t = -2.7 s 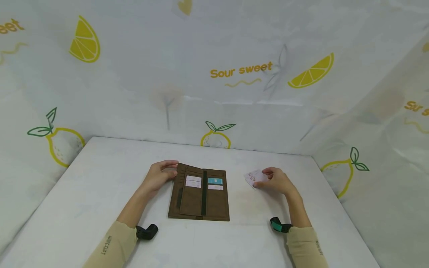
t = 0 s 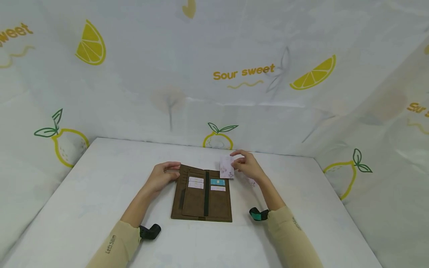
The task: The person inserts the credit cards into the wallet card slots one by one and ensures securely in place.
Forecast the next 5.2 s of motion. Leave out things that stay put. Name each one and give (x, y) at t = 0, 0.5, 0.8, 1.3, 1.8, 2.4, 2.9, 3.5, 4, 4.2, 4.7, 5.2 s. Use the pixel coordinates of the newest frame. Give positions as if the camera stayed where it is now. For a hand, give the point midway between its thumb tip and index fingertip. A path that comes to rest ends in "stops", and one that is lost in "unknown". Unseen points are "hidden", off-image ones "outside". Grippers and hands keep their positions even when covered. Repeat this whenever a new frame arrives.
pale pink floral card: (227, 167) (220, 169) (218, 170) (218, 171) (218, 173) (218, 176) stops
right hand: (236, 160) (228, 162) (227, 163) (228, 166) (228, 170) (227, 174) (227, 177) (238, 170) (261, 170) (265, 175) stops

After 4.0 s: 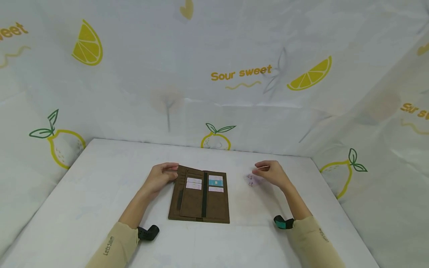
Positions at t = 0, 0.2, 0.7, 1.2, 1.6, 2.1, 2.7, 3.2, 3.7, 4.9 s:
pale pink floral card: (253, 179) (253, 178) (254, 178) (253, 178) (251, 177) (244, 170) (222, 165) (207, 165) (200, 166) (195, 169)
right hand: (259, 170) (263, 175) (263, 176) (262, 176) (262, 174) (252, 162) (226, 156) (212, 156) (204, 158) (199, 164)

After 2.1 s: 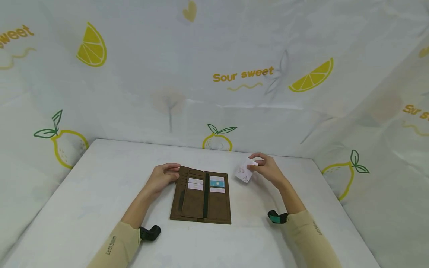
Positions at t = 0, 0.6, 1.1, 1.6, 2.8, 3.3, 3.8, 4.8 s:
pale pink floral card: (246, 170) (224, 165) (209, 166) (202, 166) (197, 169) (197, 172) (196, 175) (197, 177)
right hand: (253, 163) (227, 157) (214, 157) (205, 159) (201, 164) (200, 171) (199, 175) (222, 169)

